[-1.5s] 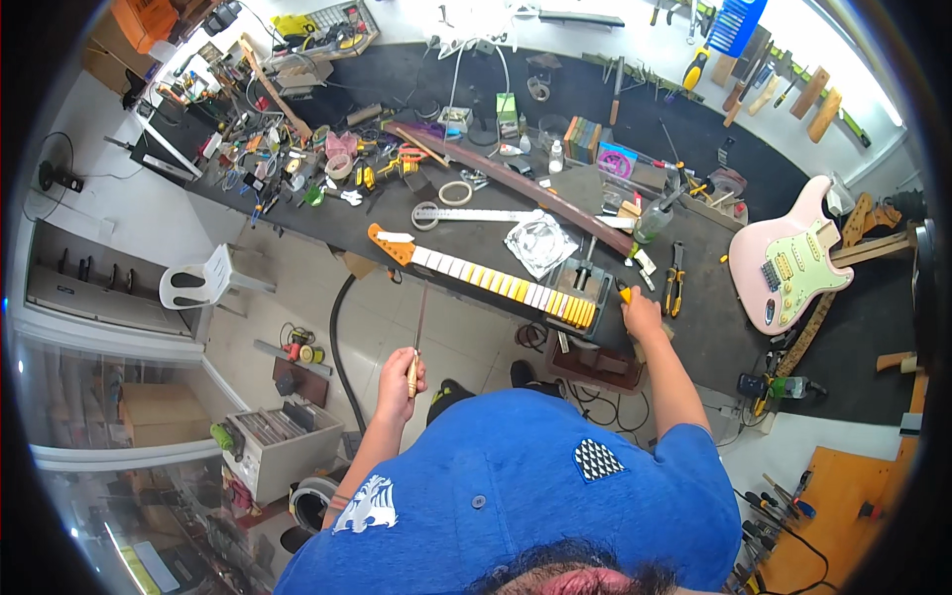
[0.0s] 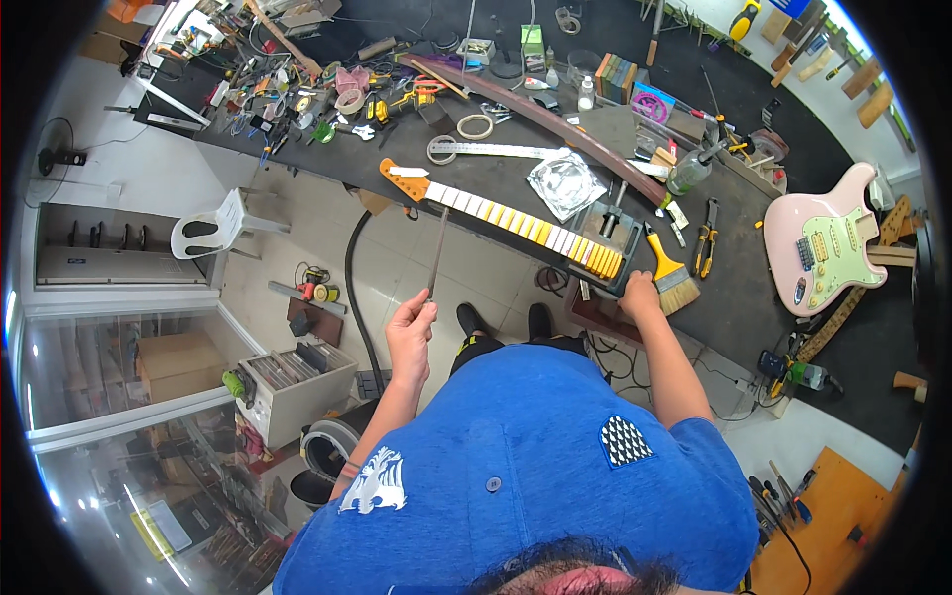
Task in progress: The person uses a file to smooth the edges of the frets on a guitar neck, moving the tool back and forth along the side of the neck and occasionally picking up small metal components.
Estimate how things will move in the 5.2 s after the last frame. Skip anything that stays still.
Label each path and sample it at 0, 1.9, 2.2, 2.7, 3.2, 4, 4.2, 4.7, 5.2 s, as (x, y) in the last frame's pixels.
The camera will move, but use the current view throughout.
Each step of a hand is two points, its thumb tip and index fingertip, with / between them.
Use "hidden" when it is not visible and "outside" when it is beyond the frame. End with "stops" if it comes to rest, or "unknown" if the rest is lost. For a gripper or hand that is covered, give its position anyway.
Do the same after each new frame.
metal file with wooden handle: (436, 265) (451, 267) (457, 257) (450, 266) (463, 245) (548, 273) (549, 276) (560, 245) (561, 240)
left hand: (434, 303)/(427, 289) (453, 299)/(447, 284) (457, 290)/(452, 275) (451, 297)/(450, 298) (465, 269)/(464, 256) (532, 304)/(532, 283) (532, 310)/(532, 288) (553, 273)/(555, 254) (552, 273)/(555, 254)
right hand: (626, 297)/(634, 279) (630, 290)/(631, 285) (625, 296)/(634, 282) (638, 300)/(638, 293) (604, 277)/(599, 262) (579, 273)/(564, 249) stops

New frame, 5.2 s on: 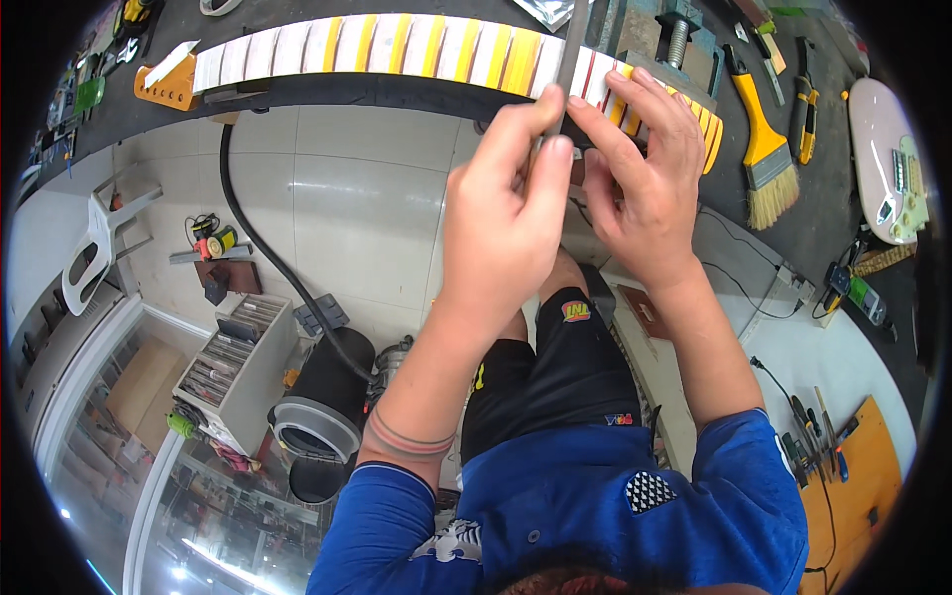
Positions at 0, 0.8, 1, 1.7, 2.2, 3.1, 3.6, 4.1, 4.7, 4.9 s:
metal file with wooden handle: (565, 77) (546, 194) (577, 72) (553, 179) (552, 192) (562, 143) (555, 168) (545, 196) (517, 243) (521, 222)
left hand: (556, 164)/(552, 113) (522, 282)/(527, 237) (560, 174)/(561, 117) (531, 270)/(536, 217) (527, 286)/(531, 235) (539, 255)/(538, 203) (536, 258)/(540, 206) (523, 275)/(529, 233) (503, 322)/(505, 289) (507, 311)/(501, 279)

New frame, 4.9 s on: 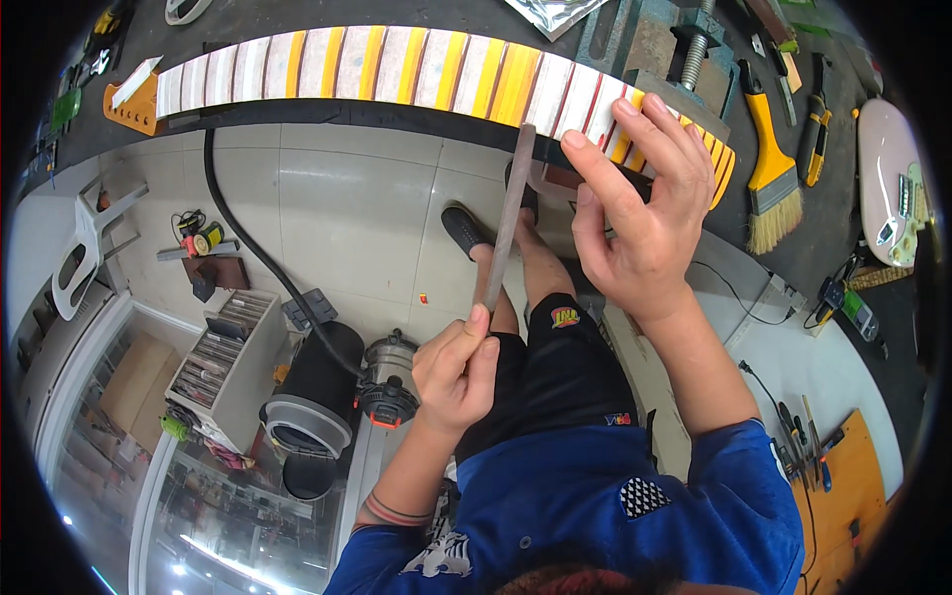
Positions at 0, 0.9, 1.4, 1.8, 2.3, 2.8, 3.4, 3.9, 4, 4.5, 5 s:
metal file with wooden handle: (504, 242) (528, 218) (532, 195) (511, 262) (509, 255) (559, 110) (529, 221) (518, 232) (527, 205) (533, 184) (544, 148)
left hand: (490, 334)/(483, 305) (495, 307)/(507, 271) (508, 303)/(511, 259) (483, 342)/(489, 314) (481, 342)/(488, 313) (529, 246)/(540, 188) (498, 312)/(511, 273) (494, 322)/(504, 283) (501, 312)/(510, 269) (504, 302)/(512, 259) (515, 282)/(522, 231)

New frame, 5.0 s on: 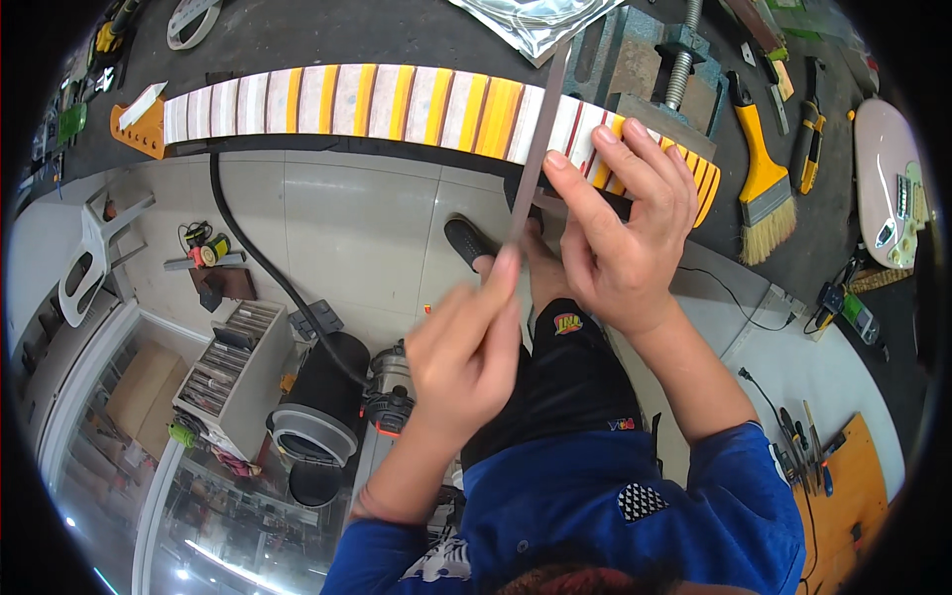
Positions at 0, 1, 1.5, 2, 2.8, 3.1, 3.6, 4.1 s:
metal file with wooden handle: (531, 171) (547, 104) (549, 96) (552, 97) (525, 191) (518, 228) (510, 255) (505, 280)
left hand: (506, 300)/(511, 253) (523, 257)/(528, 197) (524, 242)/(528, 185) (529, 232)/(540, 170) (496, 302)/(506, 266) (496, 314)/(504, 281) (482, 334)/(491, 304) (482, 354)/(490, 330)

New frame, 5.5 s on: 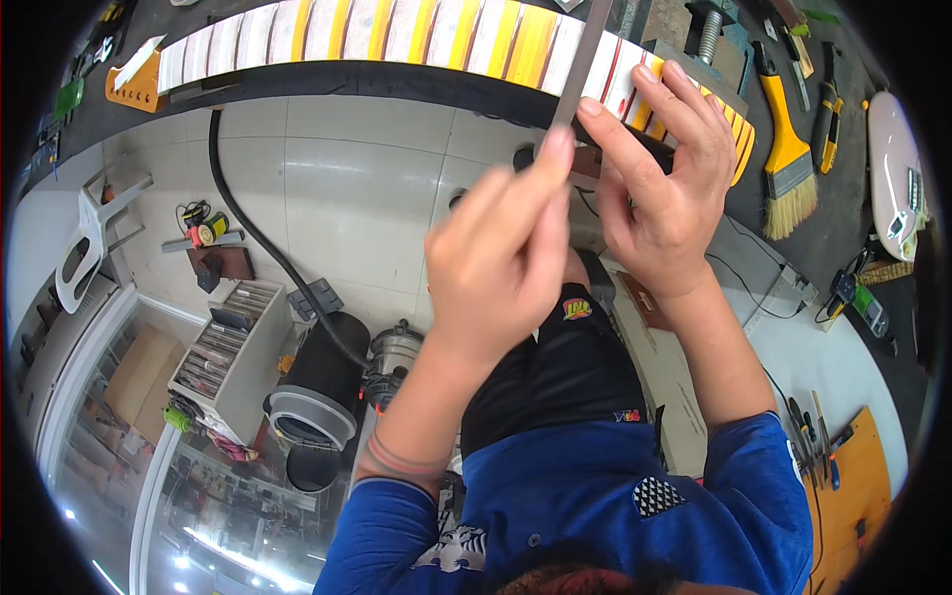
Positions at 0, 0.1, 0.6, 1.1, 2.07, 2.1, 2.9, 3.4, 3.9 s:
metal file with wooden handle: (574, 82) (542, 174) (530, 211) (526, 222) (521, 235) (518, 242) (540, 201) (536, 210) (543, 188)
left hand: (545, 201)/(558, 144) (517, 273)/(527, 230) (505, 305)/(512, 271) (494, 311)/(507, 280) (490, 332)/(495, 300) (487, 335)/(492, 303) (506, 300)/(507, 239) (509, 306)/(511, 240) (516, 305)/(519, 241)
right hand: (619, 156)/(575, 110) (623, 159)/(576, 114) (630, 158)/(579, 110) (624, 161)/(572, 116) (624, 161)/(573, 112) (625, 162)/(574, 113) (623, 161)/(579, 116) (614, 167)/(579, 116) (610, 174)/(579, 119)

